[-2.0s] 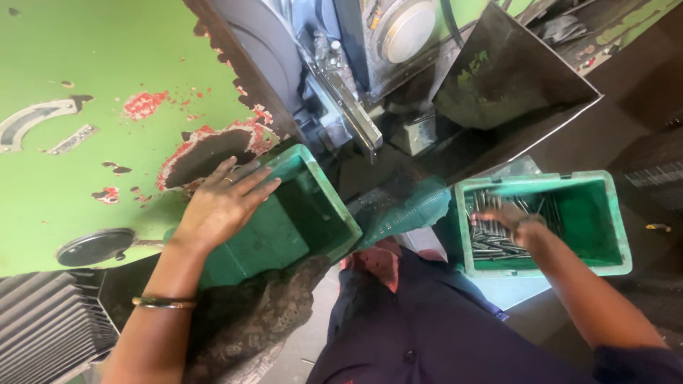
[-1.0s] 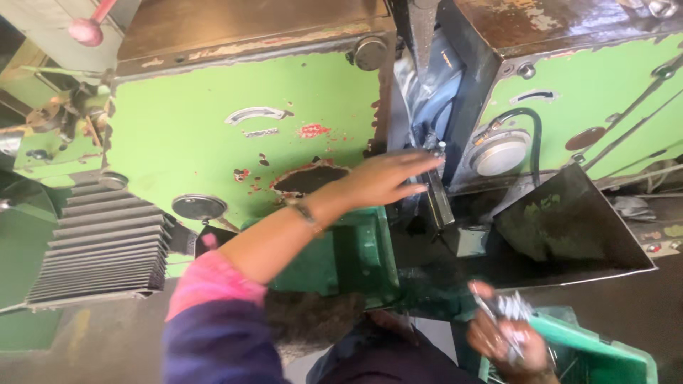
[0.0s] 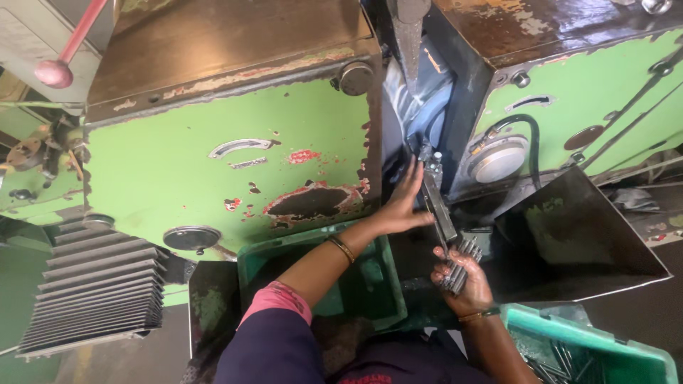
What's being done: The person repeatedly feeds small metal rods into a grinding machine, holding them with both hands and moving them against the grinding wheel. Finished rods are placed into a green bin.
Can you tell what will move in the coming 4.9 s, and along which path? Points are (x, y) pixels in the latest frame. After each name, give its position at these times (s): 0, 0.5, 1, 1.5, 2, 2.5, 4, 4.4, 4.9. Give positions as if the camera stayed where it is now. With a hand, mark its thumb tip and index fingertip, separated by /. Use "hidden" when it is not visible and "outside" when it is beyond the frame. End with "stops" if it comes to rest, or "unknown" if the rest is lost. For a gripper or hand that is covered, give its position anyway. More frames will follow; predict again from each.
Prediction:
left hand: (434, 216)/(420, 161) (434, 215)/(418, 162) (428, 207)/(418, 161) (430, 221)/(415, 160) (428, 211)/(415, 163) (426, 216)/(412, 160) (430, 237)/(412, 161) (426, 216)/(415, 161) (422, 202)/(415, 160)
right hand: (457, 255)/(453, 253) (469, 247)/(464, 239) (463, 251)/(459, 236) (453, 255)/(449, 252) (464, 248)/(459, 248) (465, 247)/(459, 240) (461, 247)/(458, 235) (458, 250)/(454, 240) (454, 252)/(451, 253)

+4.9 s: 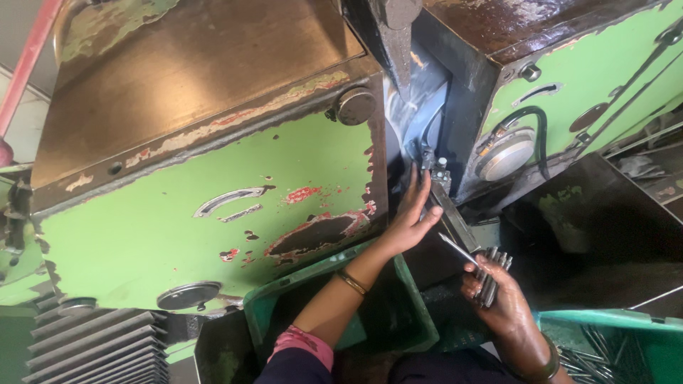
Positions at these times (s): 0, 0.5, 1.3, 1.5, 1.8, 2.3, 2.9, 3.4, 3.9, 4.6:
bunch of small metal rods: (491, 275) (490, 273) (505, 271) (506, 274) (498, 275) (493, 277) (499, 267) (500, 265) (489, 272) (493, 267)
left hand: (442, 213)/(426, 169) (447, 222)/(424, 169) (455, 230)/(429, 169) (452, 223)/(429, 171) (446, 215)/(430, 171) (456, 233)/(427, 168) (459, 248)/(424, 168) (449, 221)/(426, 169) (455, 245)/(421, 167) (454, 239)/(421, 168)
right hand: (485, 260)/(480, 260) (489, 254)/(479, 256) (499, 255)/(493, 238) (501, 263)/(493, 242) (491, 259)/(487, 259) (489, 258)/(482, 259) (499, 251)/(490, 238) (502, 251)/(488, 236) (484, 254)/(472, 252) (488, 254)/(480, 236)

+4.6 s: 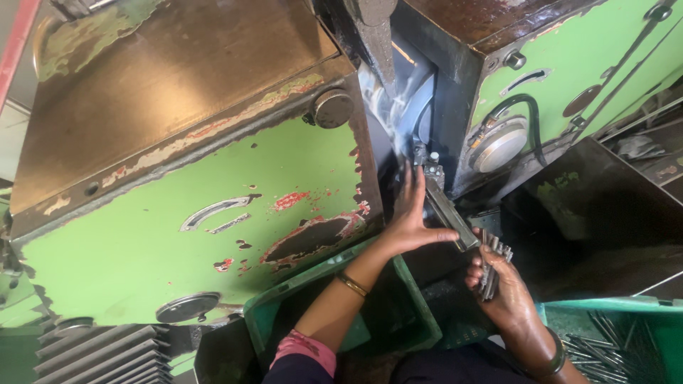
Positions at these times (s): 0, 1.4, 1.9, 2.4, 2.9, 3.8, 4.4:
left hand: (452, 236)/(415, 167) (443, 218)/(416, 167) (454, 243)/(414, 165) (446, 223)/(418, 167) (443, 215)/(419, 166) (453, 235)/(414, 166) (444, 220)/(418, 166)
right hand: (486, 250)/(478, 232) (491, 246)/(480, 243) (488, 247)/(476, 233) (491, 246)/(486, 250) (482, 253)/(476, 255) (487, 249)/(477, 239) (488, 248)/(478, 240)

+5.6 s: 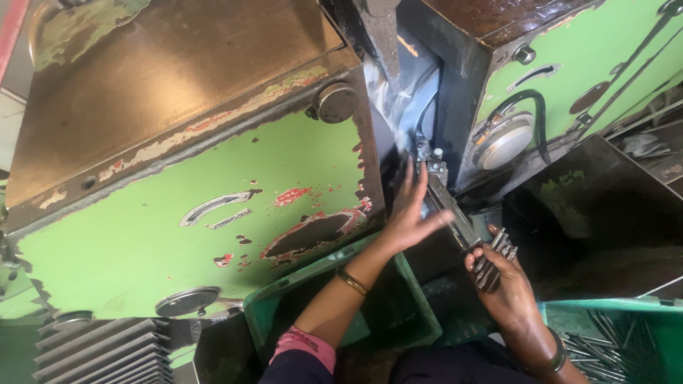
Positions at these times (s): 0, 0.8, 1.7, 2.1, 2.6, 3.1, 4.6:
left hand: (449, 217)/(421, 161) (445, 214)/(422, 163) (448, 220)/(420, 164) (454, 237)/(417, 164) (446, 218)/(421, 165) (451, 229)/(420, 162) (445, 216)/(422, 164)
right hand: (489, 249)/(490, 228) (502, 242)/(486, 228) (482, 249)/(471, 241) (498, 246)/(499, 229) (504, 242)/(486, 234) (482, 253)/(469, 227) (500, 246)/(486, 236)

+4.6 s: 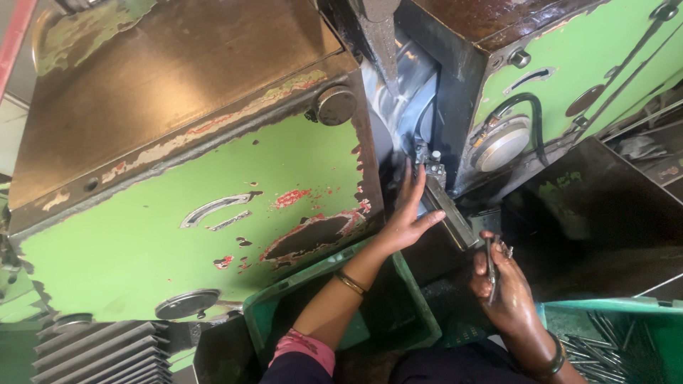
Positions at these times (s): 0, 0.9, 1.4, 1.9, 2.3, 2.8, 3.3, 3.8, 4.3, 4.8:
bunch of small metal rods: (494, 267) (489, 263) (490, 267) (491, 264) (486, 262) (491, 264) (496, 262) (495, 252) (483, 262) (499, 252)
left hand: (443, 216)/(420, 165) (439, 209)/(420, 166) (454, 241)/(417, 164) (443, 215)/(420, 165) (450, 228)/(418, 164) (438, 207)/(420, 165) (453, 244)/(416, 165) (442, 215)/(420, 166) (453, 243)/(416, 165) (443, 212)/(425, 169)
right hand: (498, 246)/(484, 236) (494, 244)/(481, 252) (490, 244)/(475, 228) (497, 244)/(475, 245) (478, 253)/(477, 256) (489, 247)/(486, 244) (506, 243)/(493, 232) (499, 244)/(484, 230) (479, 255)/(466, 231) (496, 254)/(490, 237)

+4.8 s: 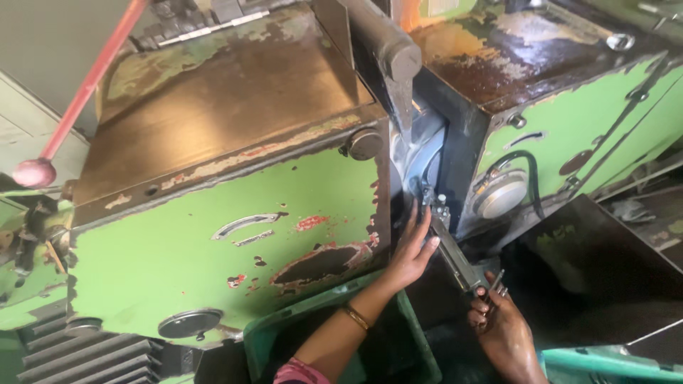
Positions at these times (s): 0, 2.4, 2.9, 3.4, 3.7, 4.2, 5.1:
bunch of small metal rods: (495, 289) hidden (486, 286) (490, 304) (479, 302) (487, 294) (478, 288)
right hand: (493, 291)/(487, 275) (501, 254)/(490, 245) (499, 281)/(489, 263) (498, 288)/(476, 274) (490, 288)/(480, 295) (490, 286)/(477, 291) (488, 293)/(474, 270)

